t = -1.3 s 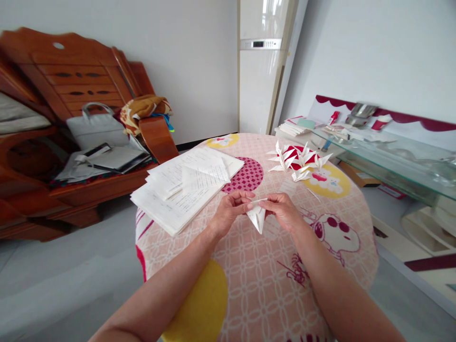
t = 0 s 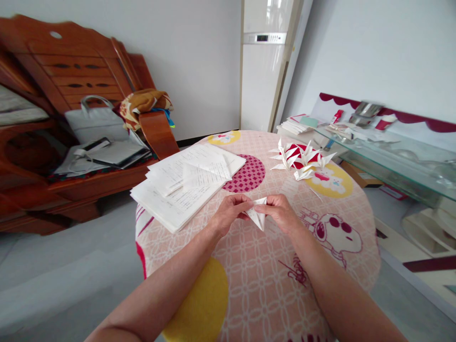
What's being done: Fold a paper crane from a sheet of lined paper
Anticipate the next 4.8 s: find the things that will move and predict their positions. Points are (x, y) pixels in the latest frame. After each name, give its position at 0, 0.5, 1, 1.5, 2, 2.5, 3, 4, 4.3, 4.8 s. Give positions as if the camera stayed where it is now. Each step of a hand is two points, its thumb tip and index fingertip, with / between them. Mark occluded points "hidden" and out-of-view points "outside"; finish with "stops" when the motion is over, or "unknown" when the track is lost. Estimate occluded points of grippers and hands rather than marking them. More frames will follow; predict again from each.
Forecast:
partly folded white lined paper: (258, 213) (258, 211) (258, 211) (259, 210) (255, 220) (253, 220) (253, 219) (255, 211) (261, 203) (262, 200)
right hand: (254, 209)/(254, 211) (254, 209)/(254, 211) (256, 207)/(255, 208) (257, 206)/(255, 207) (250, 215)/(254, 221) (250, 214)/(260, 222) (249, 215)/(254, 223) (252, 207)/(256, 216) (258, 199)/(259, 207) (261, 197)/(261, 204)

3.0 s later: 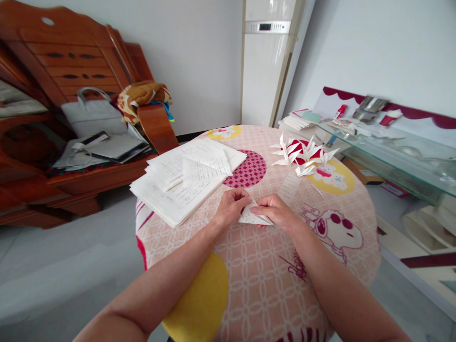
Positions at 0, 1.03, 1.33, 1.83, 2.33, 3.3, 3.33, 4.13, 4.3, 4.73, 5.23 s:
partly folded white lined paper: (254, 215) (256, 206) (262, 199) (263, 196) (261, 198) (258, 205) stops
left hand: (253, 199)/(248, 204) (257, 197)/(252, 204) (255, 197)/(248, 208) (255, 198)/(249, 207) (252, 199)/(247, 206) (258, 202)/(256, 197) (258, 202)/(256, 198) (250, 200)/(252, 194) stops
right hand: (249, 211)/(254, 219) (252, 202)/(257, 211) (259, 195)/(260, 203) (262, 193)/(262, 200) (261, 194)/(261, 202) (256, 201)/(260, 210) stops

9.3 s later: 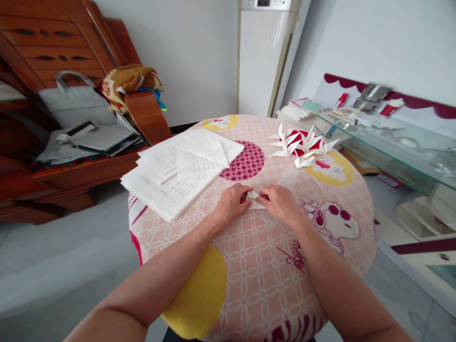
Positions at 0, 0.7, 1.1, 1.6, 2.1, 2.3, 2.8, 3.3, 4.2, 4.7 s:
right hand: (258, 198)/(262, 202) (258, 198)/(262, 202) (258, 198)/(263, 202) (258, 198)/(262, 202) (259, 197)/(263, 203) (261, 198)/(262, 201) (261, 197)/(262, 201) (261, 194)/(266, 204) (271, 201)/(263, 202) (270, 200)/(271, 207)

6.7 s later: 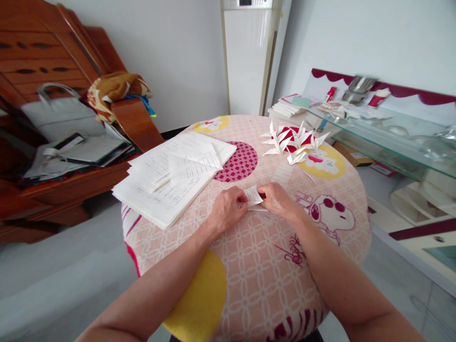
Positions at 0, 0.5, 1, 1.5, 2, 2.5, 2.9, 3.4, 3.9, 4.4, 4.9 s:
partly folded white lined paper: (253, 199) (253, 199) (248, 202) (242, 198) (240, 196) (240, 199) (244, 192) (244, 192) (244, 192) (241, 198) (243, 198)
left hand: (242, 204)/(246, 204) (248, 205)/(251, 194) (244, 195)/(241, 199) (240, 184)/(230, 199) (240, 182)/(230, 198) (236, 177)/(245, 191) (226, 170)/(243, 187) (235, 190)/(244, 190) (235, 191)/(243, 188) (236, 193)/(238, 196) (235, 194)/(237, 196)
right hand: (256, 202)/(261, 205) (254, 201)/(257, 204) (255, 200)/(251, 200) (251, 202)/(254, 212) (247, 206)/(243, 213) (233, 217)/(241, 213) (240, 206)/(244, 214) (242, 208)/(247, 213) (243, 206)/(256, 211) (234, 213)/(244, 214) (239, 205)/(255, 213)

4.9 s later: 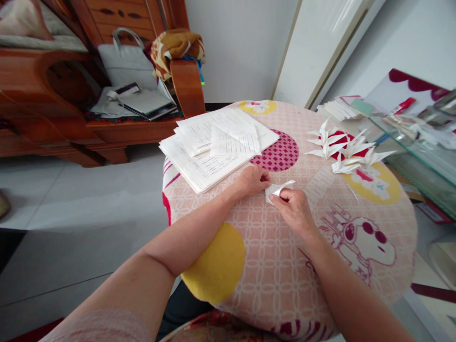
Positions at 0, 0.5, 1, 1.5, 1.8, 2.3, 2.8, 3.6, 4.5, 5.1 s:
partly folded white lined paper: (278, 190) (277, 190) (277, 186) (275, 186) (271, 190) (273, 187) (270, 188) (269, 189) (268, 195) (271, 200)
left hand: (267, 183)/(268, 186) (267, 183)/(268, 186) (269, 183)/(268, 186) (269, 177)/(267, 185) (282, 179)/(277, 180) (268, 180)/(267, 182) (266, 177)/(271, 170) (266, 174)/(272, 166) (271, 171)/(266, 179) (272, 195)/(276, 193)
right hand: (271, 195)/(286, 208) (265, 204)/(278, 211) (270, 198)/(282, 208) (269, 198)/(278, 206) (267, 197)/(270, 206) (282, 194)/(284, 178) (284, 191)/(277, 191) (282, 192)/(275, 194) (273, 204)/(273, 200) (273, 206)/(270, 191)

